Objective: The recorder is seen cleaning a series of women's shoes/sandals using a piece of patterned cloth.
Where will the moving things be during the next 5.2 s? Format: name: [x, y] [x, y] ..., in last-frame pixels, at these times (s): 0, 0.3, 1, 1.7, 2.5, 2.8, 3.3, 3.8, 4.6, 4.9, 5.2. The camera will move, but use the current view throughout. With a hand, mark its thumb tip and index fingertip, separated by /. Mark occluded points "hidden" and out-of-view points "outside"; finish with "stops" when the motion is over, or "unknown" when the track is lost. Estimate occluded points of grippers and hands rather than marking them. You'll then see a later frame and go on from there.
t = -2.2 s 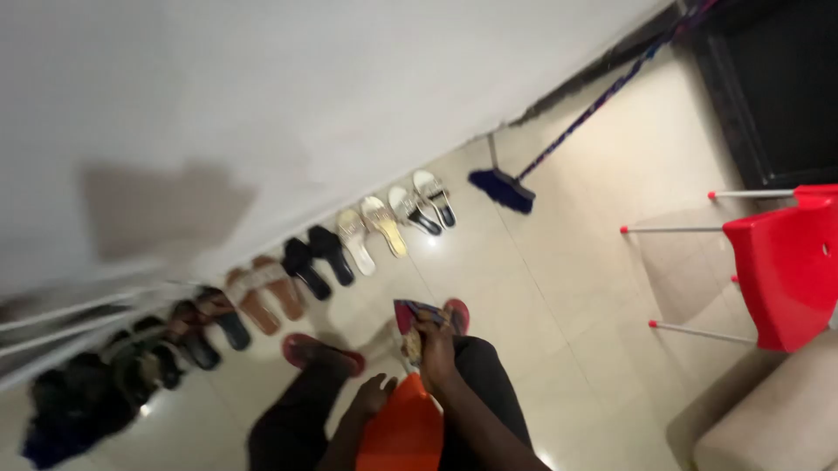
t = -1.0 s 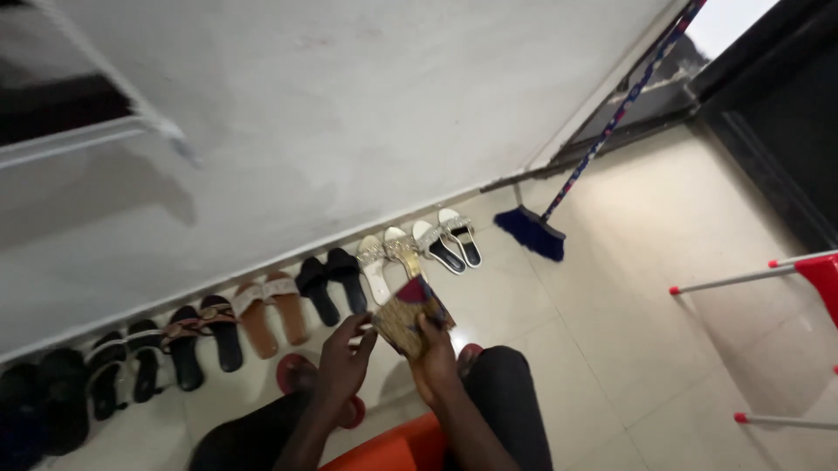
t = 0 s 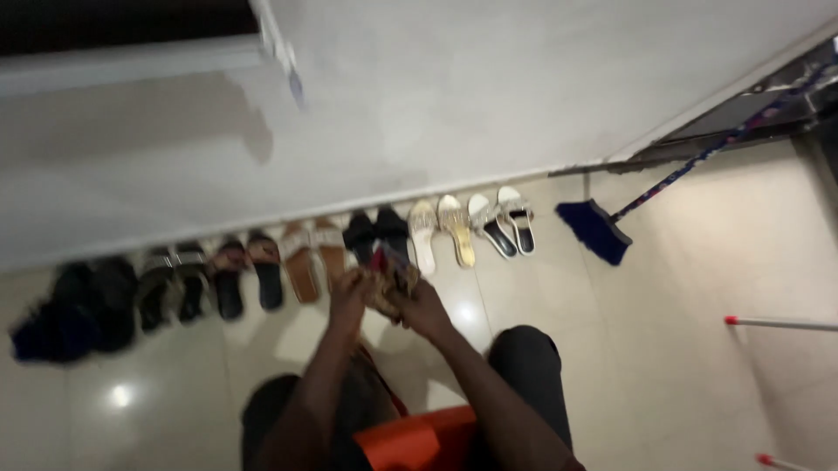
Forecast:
patterned cloth: [389, 279] [395, 272] [390, 261] [381, 229] [393, 231] [406, 246] [476, 234] [465, 236] [426, 237] [428, 233] [434, 234]
left hand: [372, 274]/[376, 274] [382, 261]/[381, 268] [381, 261]/[377, 258] [385, 263]/[385, 263] [351, 249]/[350, 247] [337, 248]/[343, 230] [341, 228]/[360, 235] [373, 237]/[393, 243] [419, 265]/[424, 255] [407, 254]/[422, 251] [401, 247]/[407, 249]
right hand: [390, 294]/[388, 287] [399, 286]/[399, 283] [403, 254]/[397, 247] [389, 235]/[385, 211] [407, 238]/[405, 209] [425, 238]/[412, 216] [498, 246]/[490, 222] [490, 246]/[489, 223] [448, 245]/[455, 223] [448, 243]/[454, 221] [460, 242]/[464, 225]

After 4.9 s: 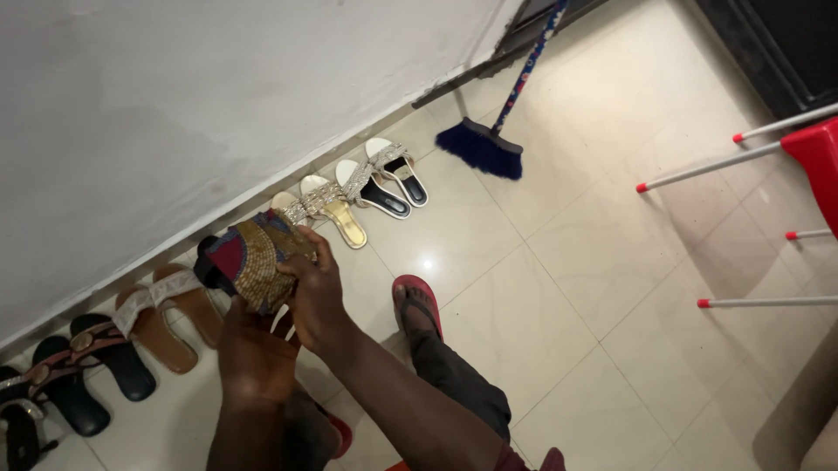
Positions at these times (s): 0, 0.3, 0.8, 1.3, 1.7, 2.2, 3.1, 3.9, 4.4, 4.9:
patterned cloth: [259, 259] [273, 254] [283, 245] [280, 242] [294, 237] [349, 235] [426, 186] [389, 196] [418, 211] [429, 226]
left hand: [237, 299]/[264, 282] [223, 295]/[243, 288] [191, 308]/[236, 301] [188, 307]/[243, 286] [212, 287]/[261, 271] [165, 304]/[217, 283] [117, 330]/[172, 316] [165, 321]/[212, 315] [364, 316]/[354, 323] [362, 235]/[350, 221]
right hand: [286, 262]/[294, 227] [306, 253]/[314, 224] [316, 236]/[303, 227] [314, 231]/[296, 223] [327, 229]/[309, 226] [373, 225]/[357, 217] [447, 193]/[434, 193] [416, 202]/[398, 200] [425, 223]/[414, 214] [446, 231]/[438, 228]

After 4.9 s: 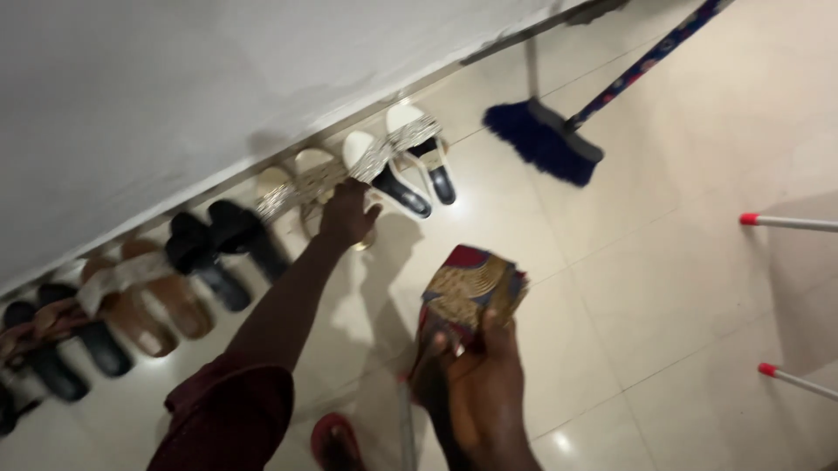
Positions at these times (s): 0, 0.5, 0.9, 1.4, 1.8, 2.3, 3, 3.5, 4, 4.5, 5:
patterned cloth: [471, 293] [533, 286] [456, 264] [516, 250] [439, 238] [146, 389] [194, 371] [275, 346] [259, 347] [275, 352] [232, 368]
white rhinestone sandal with black insole: [385, 173] [385, 160] [332, 327] outside outside [125, 431] [93, 463] [44, 470] outside outside [56, 470]
left hand: [381, 211]/[369, 188] [379, 169]/[365, 139] [311, 302]/[299, 286] [188, 422]/[221, 384] [216, 385]/[217, 353] [249, 378]/[241, 352] [260, 355]/[266, 341] [187, 354]/[196, 333] [150, 356]/[179, 326] [143, 358]/[173, 328] [142, 349]/[167, 322]
right hand: [496, 313]/[484, 293] [530, 332]/[566, 302] [483, 309]/[493, 263] [522, 273]/[530, 244] [451, 276]/[464, 284] [188, 423]/[143, 422] [248, 374]/[188, 357] [288, 344]/[285, 324] [265, 349]/[271, 308] [276, 352]/[286, 311] [226, 371]/[233, 326]

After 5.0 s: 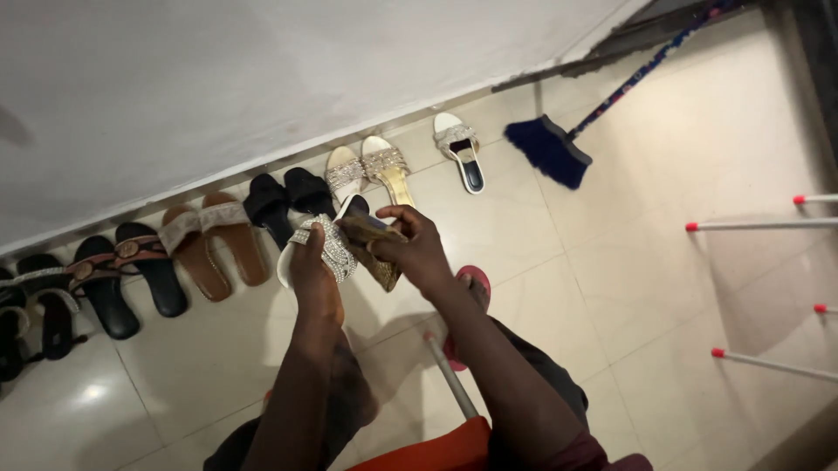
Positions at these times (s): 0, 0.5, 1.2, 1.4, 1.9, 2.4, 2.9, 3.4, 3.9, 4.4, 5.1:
patterned cloth: [373, 247] [345, 252] [347, 238] [339, 279] [403, 195] [394, 224] [374, 264] [379, 251] [367, 256] [371, 257] [388, 233]
white rhinestone sandal with black insole: [330, 242] [328, 238] [374, 212] [277, 214] [284, 209] [306, 232] [309, 259] [321, 260] [328, 273] [329, 266] [347, 220]
left hand: [316, 226]/[323, 218] [311, 229]/[337, 226] [304, 227]/[338, 214] [233, 229]/[268, 201] [226, 224]/[253, 215] [270, 224]/[282, 222] [336, 263]/[319, 260] [341, 253]/[322, 249] [332, 242]/[332, 249] [324, 235]/[314, 238] [325, 233]/[346, 223]
right hand: [373, 245]/[375, 221] [347, 291]/[327, 252] [377, 243]/[358, 212] [364, 275]/[320, 272] [408, 204]/[400, 176] [421, 243]/[386, 230] [390, 262]/[379, 238] [391, 259]/[382, 236] [371, 268]/[363, 245] [358, 270]/[354, 248] [373, 238]/[369, 225]

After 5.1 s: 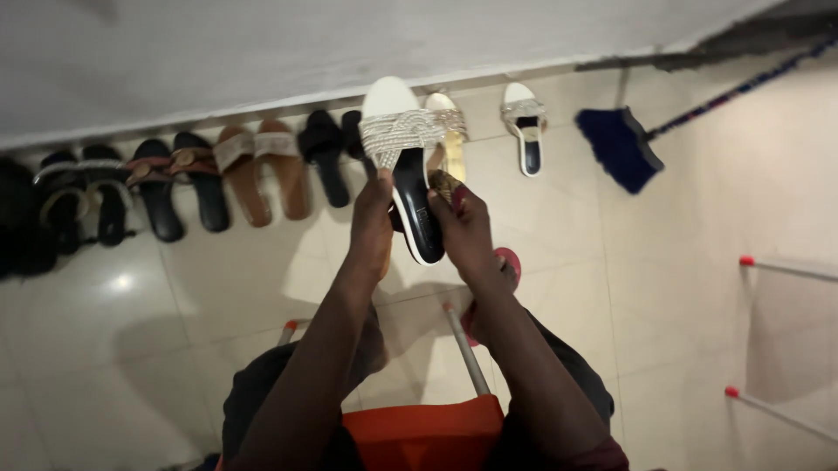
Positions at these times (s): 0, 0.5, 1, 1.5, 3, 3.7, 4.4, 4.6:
patterned cloth: [446, 191] [440, 184] [435, 197] [480, 162] [387, 228] [364, 233] [394, 204] [373, 213]
white rhinestone sandal with black insole: [407, 167] [375, 151] [383, 151] [410, 164] [390, 163] [347, 157] [388, 157] [350, 150]
left hand: [384, 176]/[403, 172] [366, 168]/[369, 176] [400, 179]/[396, 159] [397, 167]/[423, 174] [340, 179]/[392, 174] [294, 170]/[345, 157] [358, 177]/[401, 173] [321, 172]/[355, 161]
right hand: [431, 192]/[428, 178] [462, 189]/[455, 192] [477, 168]/[442, 164] [483, 178]/[489, 154] [387, 260]/[391, 219] [374, 266]/[373, 221] [395, 226]/[405, 181] [383, 241]/[388, 194]

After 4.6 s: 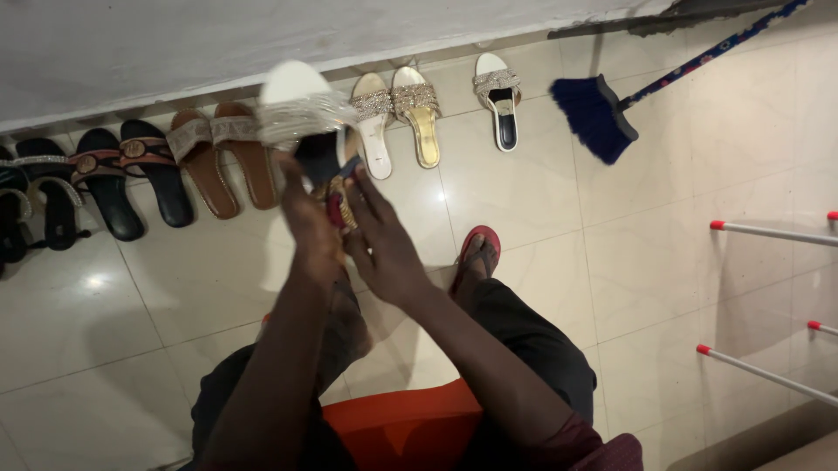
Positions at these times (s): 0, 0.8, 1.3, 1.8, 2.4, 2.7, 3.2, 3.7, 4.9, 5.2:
patterned cloth: [340, 203] [376, 186] [389, 200] [406, 185] [440, 161] [542, 142] [491, 143] [436, 189] [573, 148] [568, 154]
white rhinestone sandal with black insole: [312, 135] [365, 149] [258, 122] [435, 147] [437, 142] [425, 156] [447, 185] [400, 226] [422, 156] [452, 103]
left hand: [281, 162]/[320, 147] [346, 170]/[366, 171] [289, 154]/[284, 137] [406, 237]/[389, 151] [398, 230]/[372, 145] [403, 234]/[383, 147] [421, 245]/[417, 174] [404, 254]/[406, 183] [429, 180]/[423, 171] [459, 120]/[456, 117]
right hand: [354, 232]/[355, 182] [378, 205]/[392, 159] [400, 197]/[380, 176] [416, 208]/[406, 173] [445, 191]/[440, 156] [566, 137]/[553, 124] [483, 159]/[478, 131] [420, 187]/[427, 174] [611, 126]/[585, 126] [607, 133]/[585, 131]

